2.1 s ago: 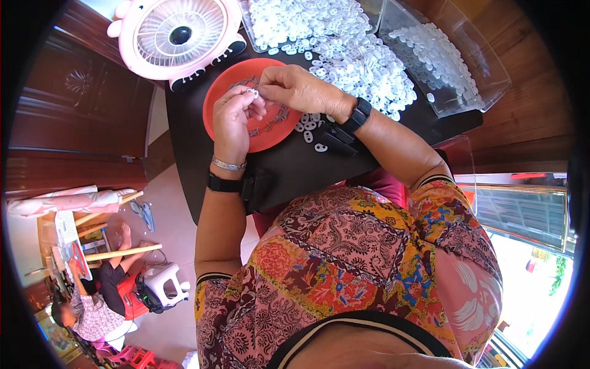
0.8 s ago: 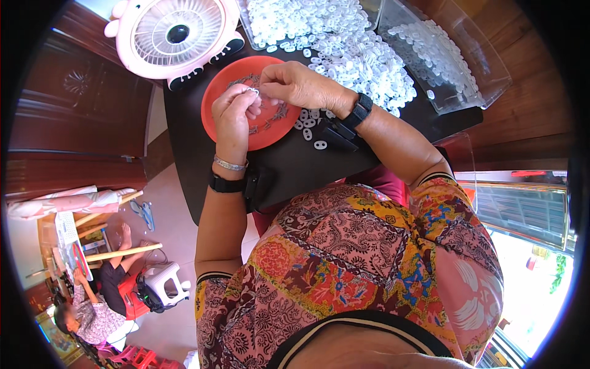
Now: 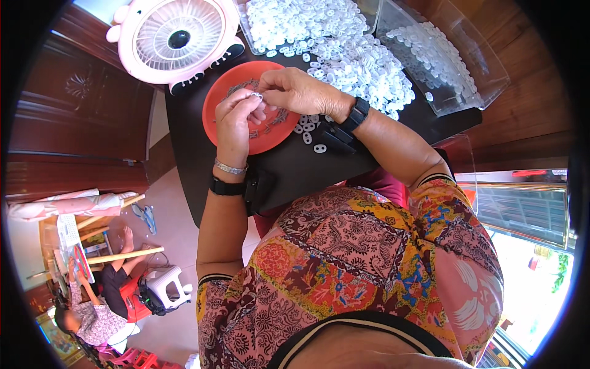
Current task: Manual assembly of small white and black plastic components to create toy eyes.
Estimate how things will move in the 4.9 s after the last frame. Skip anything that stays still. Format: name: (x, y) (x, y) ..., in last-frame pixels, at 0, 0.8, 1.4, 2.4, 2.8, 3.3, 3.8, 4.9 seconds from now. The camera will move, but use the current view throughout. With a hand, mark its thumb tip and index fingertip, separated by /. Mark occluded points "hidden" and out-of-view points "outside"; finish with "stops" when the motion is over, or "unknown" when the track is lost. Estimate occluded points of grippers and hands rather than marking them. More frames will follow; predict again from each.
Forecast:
white oval plastic base piece: (258, 96) (247, 93) (250, 93) (254, 96) (257, 98) (258, 98) (241, 91) (246, 94)
left hand: (254, 97)/(262, 103) (244, 95)/(252, 100) (246, 96)/(253, 104) (252, 99)/(256, 109) (253, 101)/(258, 112) (256, 101)/(259, 113) (239, 93)/(246, 102) (244, 95)/(248, 103)
right hand: (264, 97)/(264, 98) (262, 94)/(264, 95) (263, 88)/(266, 90) (263, 89)/(266, 91) (262, 93)/(267, 94) (261, 93)/(268, 94) (302, 58)/(301, 57) (306, 78)/(305, 72)

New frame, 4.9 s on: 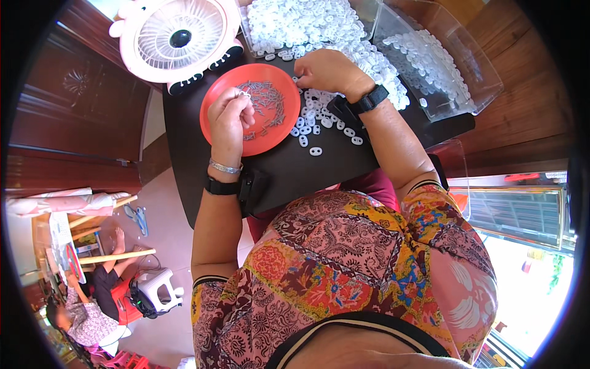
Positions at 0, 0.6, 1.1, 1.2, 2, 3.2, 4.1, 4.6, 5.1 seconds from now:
heap of white plastic pieces: (371, 72) (371, 72) (371, 72) (371, 72) (371, 72) (371, 72) (351, 82) (332, 78) (331, 80)
right hand: (303, 81)/(303, 75) (301, 80)/(303, 76) (297, 68)/(299, 63) (299, 72)/(302, 66) (302, 85)/(303, 81) (314, 48)/(311, 44) (381, 106)/(397, 75) (341, 76)/(346, 47) (343, 205)/(313, 172)

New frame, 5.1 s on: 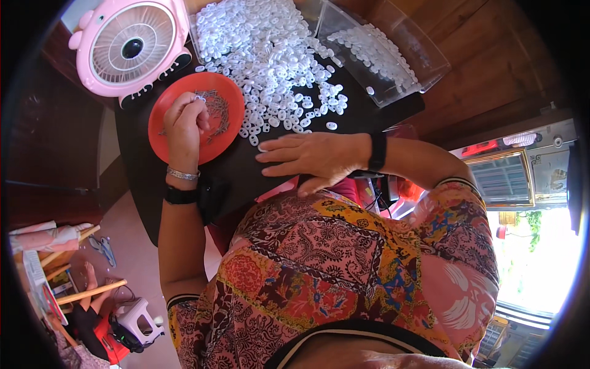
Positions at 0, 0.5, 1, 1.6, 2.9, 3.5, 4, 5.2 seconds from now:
heap of white plastic pieces: (277, 78) (267, 57) (276, 59) (280, 58) (301, 42) stops
white oval plastic base piece: (200, 98) (199, 96) (199, 96) (200, 97) (199, 100) (232, 59) (235, 66) (231, 66)
left hand: (200, 101)/(202, 111) (197, 100)/(201, 109) (196, 100)/(202, 109) (199, 99)/(201, 110) (197, 102)/(203, 108) (227, 58)/(235, 65) (230, 67)/(237, 73) (225, 66)/(236, 72)
right hand: (302, 199)/(267, 172) (295, 103)/(283, 80) (296, 99)/(280, 83) (318, 105)/(313, 108) (252, 87)/(253, 84) (238, 92)/(242, 87) (246, 65)/(240, 63) (248, 65)/(244, 62)

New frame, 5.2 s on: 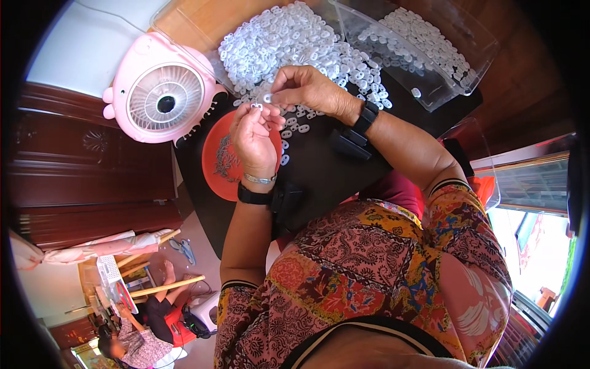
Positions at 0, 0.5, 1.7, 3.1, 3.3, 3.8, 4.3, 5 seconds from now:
white oval plastic base piece: (256, 106) (266, 106) (266, 108) (272, 109) hidden hidden hidden hidden
left hand: (251, 109)/(263, 111) (262, 108)/(274, 109) (266, 108)/(273, 113) (261, 109)/(282, 113) (258, 109)/(278, 109) (272, 104)/(287, 109) (281, 140)/(283, 137) (251, 144)/(259, 144)
right hand: (274, 99)/(271, 95) (274, 96)/(266, 93) (273, 104)/(267, 100) (272, 116)/(270, 109) (271, 117)/(265, 109) outside (300, 123)/(294, 113) (291, 124)/(291, 118)

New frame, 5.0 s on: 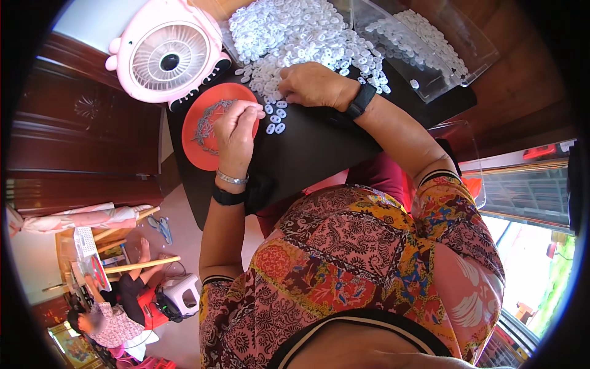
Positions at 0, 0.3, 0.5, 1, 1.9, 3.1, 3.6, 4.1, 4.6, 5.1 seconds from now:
red plate of small metal pins: (220, 126) (220, 126) (220, 126) (220, 126) (230, 126) (239, 126) stops
white oval plastic base piece: hidden hidden hidden (252, 149) (244, 171) (249, 172) (254, 167) (270, 166) stops
left hand: (251, 108)/(258, 110) (261, 141)/(271, 143) (252, 154)/(262, 154) (256, 157)/(262, 159) (243, 173)/(251, 178) (248, 176)/(254, 180) (252, 171)/(257, 179) (268, 170)/(270, 177) unknown
right hand: (291, 99)/(291, 93) (294, 99)/(295, 92) (289, 97)/(288, 90) (259, 148)/(255, 144) (271, 149)/(259, 139) (245, 128)/(242, 123) (256, 148)/(270, 147) (265, 157)/(283, 158) (271, 159)/(280, 159) (269, 163)/(278, 161)

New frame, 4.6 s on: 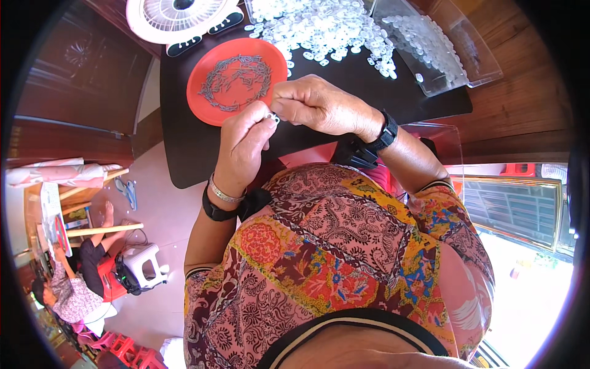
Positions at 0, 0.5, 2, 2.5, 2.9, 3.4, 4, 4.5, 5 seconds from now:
white oval plastic cover piece: hidden hidden hidden hidden hidden hidden hidden (291, 95) (283, 105)
right hand: (276, 110)/(283, 114) (273, 114)/(280, 116) (306, 50)/(305, 46) (309, 44)/(309, 41) (306, 68)/(301, 60) (308, 79)/(313, 69) (305, 94)/(303, 89) (297, 98)/(292, 91) (290, 105)/(287, 99)

